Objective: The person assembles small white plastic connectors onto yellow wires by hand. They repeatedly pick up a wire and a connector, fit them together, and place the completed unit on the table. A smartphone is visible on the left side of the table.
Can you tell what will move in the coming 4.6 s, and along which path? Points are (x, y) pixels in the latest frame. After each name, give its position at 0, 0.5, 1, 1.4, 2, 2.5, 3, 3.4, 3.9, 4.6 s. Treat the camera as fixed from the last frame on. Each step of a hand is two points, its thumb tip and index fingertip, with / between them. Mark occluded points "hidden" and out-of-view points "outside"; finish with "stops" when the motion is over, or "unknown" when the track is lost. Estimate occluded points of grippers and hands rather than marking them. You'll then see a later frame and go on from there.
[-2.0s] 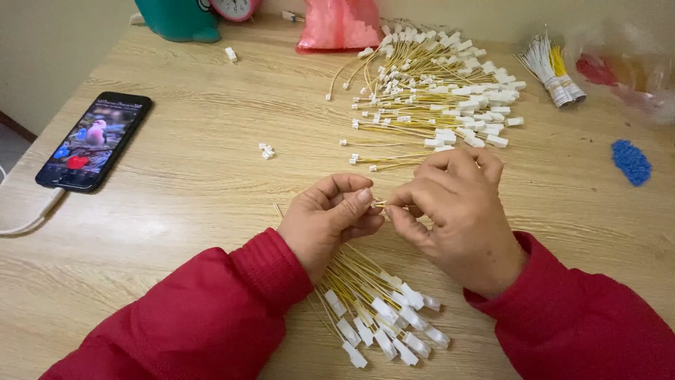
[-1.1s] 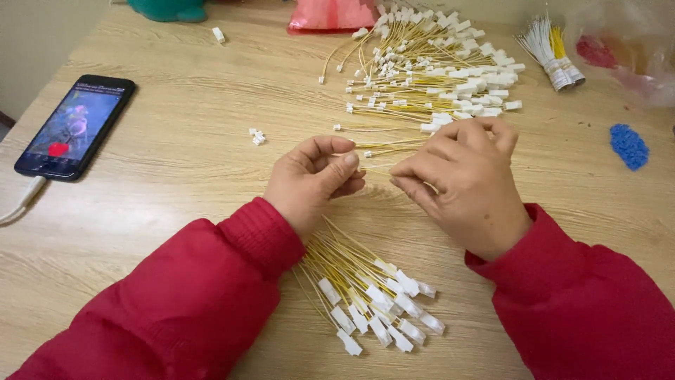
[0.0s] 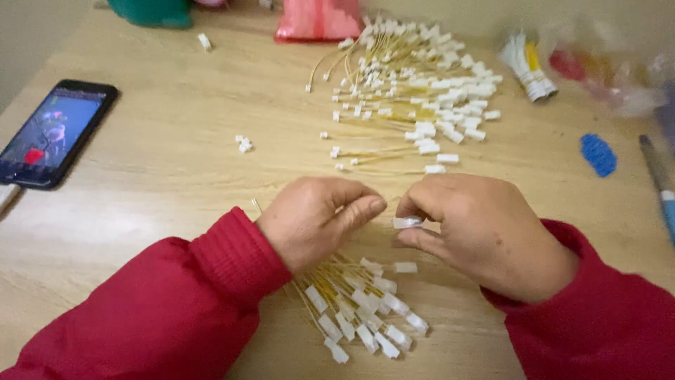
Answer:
yellow and white wire pair with white plug: (388, 223) (396, 206) (407, 198) (412, 192) (412, 196) (415, 194) (417, 199) stops
small white plastic connector: hidden hidden hidden hidden (246, 140) (286, 156) (342, 179) (353, 189) (356, 192) (356, 194)
left hand: (381, 205)/(378, 215) (364, 207)/(358, 220) (374, 210)/(371, 216) (297, 141)/(294, 135) (242, 137)/(245, 134) (232, 141)/(223, 142) (339, 186)/(345, 169) (352, 197)/(352, 184) stops
right hand: (399, 241)/(409, 220) (420, 222)/(436, 208) (387, 209)/(377, 197) (379, 200)/(376, 202) (376, 204)/(372, 202) (376, 201)/(377, 202) (376, 204)/(377, 197) (381, 198)/(381, 194) stops

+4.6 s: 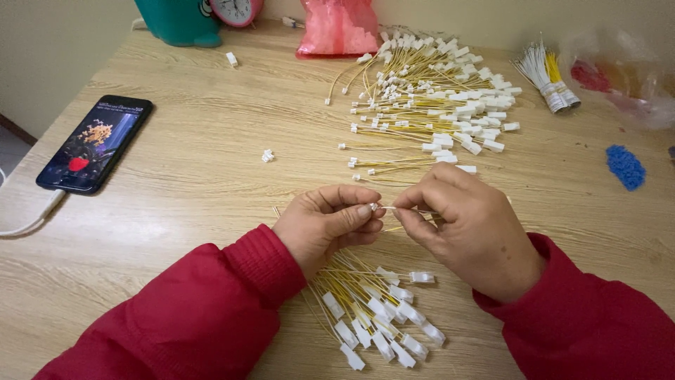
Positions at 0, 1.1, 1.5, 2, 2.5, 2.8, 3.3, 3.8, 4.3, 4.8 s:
yellow and white wire pair with white plug: (430, 214) (430, 218) (431, 219) (424, 222) (423, 222) (422, 225) (415, 211) (417, 216) (422, 214) (421, 212)
left hand: (367, 211)/(373, 199) (367, 210)/(371, 192) (368, 210)/(372, 194) (368, 214)/(372, 195) (368, 213)/(369, 194) (369, 215)/(368, 200) (358, 205)/(358, 186) (358, 204)/(358, 187) (363, 207)/(362, 190) (364, 209)/(365, 191)
right hand: (398, 208)/(399, 210) (401, 208)/(401, 210) (400, 208)/(400, 210) (393, 211)/(399, 214) (394, 209)/(396, 212) (389, 214)/(392, 212) (385, 226)/(373, 216) (382, 228)/(382, 221) (386, 211)/(391, 209) (388, 205)/(396, 210)

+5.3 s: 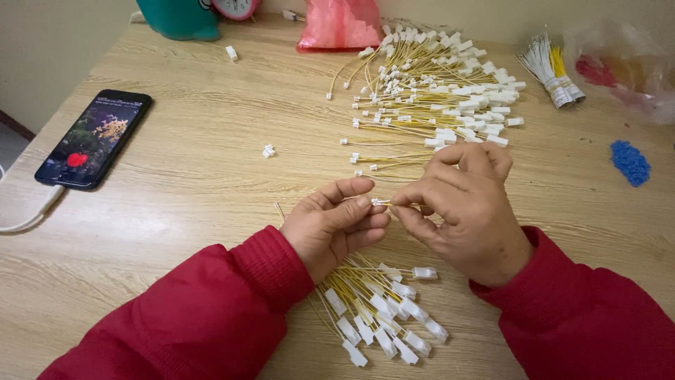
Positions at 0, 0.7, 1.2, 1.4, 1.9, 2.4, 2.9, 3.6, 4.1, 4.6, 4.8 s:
yellow and white wire pair with white plug: (425, 207) (425, 205) (428, 210) (427, 209) (426, 204) (406, 180) stops
yellow and white wire pair with white plug: (374, 269) (374, 269) (374, 269) (374, 269) (374, 269) (371, 267) (427, 219) (425, 216) (428, 210) (430, 213) (433, 211)
small white plastic connector: (376, 202) (377, 202) (378, 205) (379, 205) (381, 194) (374, 172) (359, 175) stops
left hand: (366, 205)/(368, 188) (368, 205)/(368, 187) (369, 208)/(370, 190) (370, 207)/(370, 189) (370, 193)/(369, 176) (374, 178)/(375, 167) (408, 220)/(403, 235) (394, 227)/(393, 227) (317, 163)/(322, 153) (274, 154)/(275, 152) (315, 165)/(313, 156)
right hand: (392, 203)/(401, 207) (396, 205)/(403, 204) (392, 209)/(403, 212) (392, 208)/(403, 210) (392, 206)/(404, 204) (414, 278)/(419, 267) (440, 228)/(444, 220) (405, 227)/(390, 223) (399, 203)/(397, 215) (400, 208)/(397, 214) (406, 214)/(400, 213)

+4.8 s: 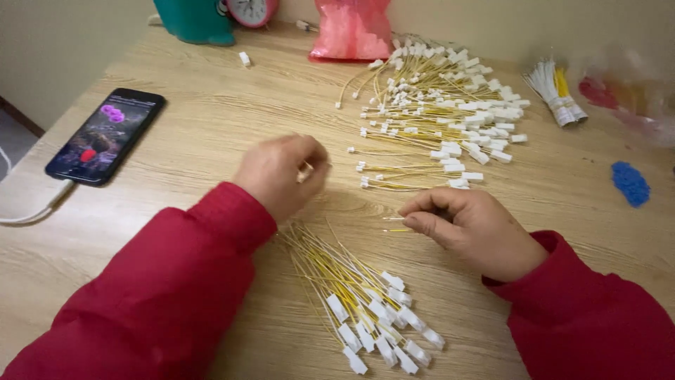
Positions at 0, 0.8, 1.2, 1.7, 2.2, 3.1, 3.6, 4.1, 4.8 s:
left hand: (323, 169)/(321, 160) (389, 217)/(386, 201) (392, 210)/(388, 206) (385, 208)/(388, 199) (400, 224)/(398, 216) (395, 238)/(394, 229) (376, 209)/(381, 198) (378, 216)/(383, 206) (378, 217)/(383, 207)
right hand: (410, 220)/(405, 220) (406, 212)/(399, 214) (405, 223)/(398, 223) (411, 213)/(407, 214) (411, 215)/(405, 218) (418, 197)/(411, 195) (403, 218)/(402, 213) (406, 212)/(409, 219) (406, 217)/(409, 223)

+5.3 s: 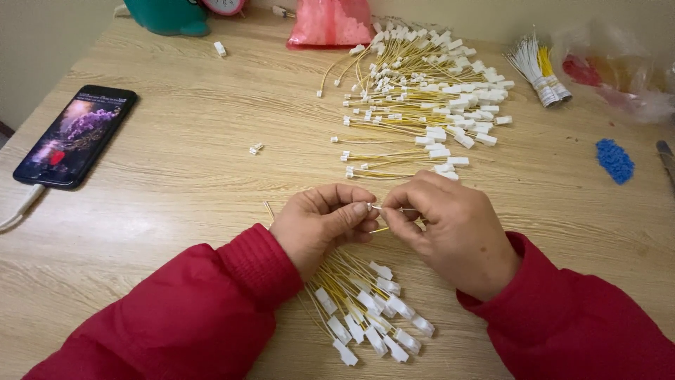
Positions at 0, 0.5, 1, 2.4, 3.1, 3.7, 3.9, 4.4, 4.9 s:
yellow and white wire pair with white plug: (418, 214) (410, 206) (414, 206) (415, 213) (420, 213) (436, 181) (461, 165) stops
yellow and white wire pair with white plug: hidden hidden hidden hidden hidden hidden (340, 244) (344, 247) (366, 251)
small white plastic connector: (370, 206) (365, 197) (367, 198) (369, 203) (371, 207) (392, 179) (401, 180) (423, 181) (423, 181)
left hand: (365, 207)/(369, 202) (359, 200)/(363, 191) (362, 202)/(364, 190) (362, 209)/(365, 198) (364, 209)/(366, 202) (344, 191)/(348, 168) (342, 188)/(347, 168) (358, 216)/(368, 200) (369, 265)/(374, 253)
right hand: (383, 207)/(385, 215) (384, 215)/(376, 207) (388, 208)/(393, 207) (388, 196)/(393, 210) (384, 196)/(389, 213) (411, 178)/(418, 181) (405, 204)/(404, 202) (374, 284)/(386, 266) (391, 253)/(401, 250)

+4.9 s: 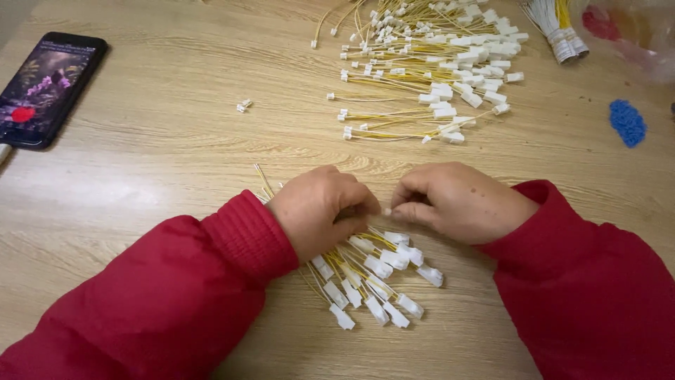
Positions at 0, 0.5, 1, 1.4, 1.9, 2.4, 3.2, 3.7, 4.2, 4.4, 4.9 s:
yellow and white wire pair with white plug: (364, 213) (377, 167) (375, 157) (385, 161) (400, 142) (422, 170) (419, 177) (423, 177) (430, 172) stops
left hand: (367, 228)/(372, 215) (346, 228)/(351, 209) (392, 164)/(384, 144) (373, 165)/(370, 175) (328, 144)/(327, 153) (373, 172)/(366, 185) (308, 119)/(309, 116) (258, 104)/(250, 104) (356, 140)/(361, 136) (353, 147)/(366, 144) (357, 153)/(368, 150)
right hand: (391, 216)/(400, 213) (427, 173)/(436, 164) (417, 159)/(415, 143) (420, 160)/(421, 143) (461, 151)/(452, 122) (383, 175)/(374, 177) (387, 176)/(383, 178) (385, 175)/(383, 176) (392, 168)/(391, 166) (393, 167)/(396, 166) (393, 163)/(396, 165)

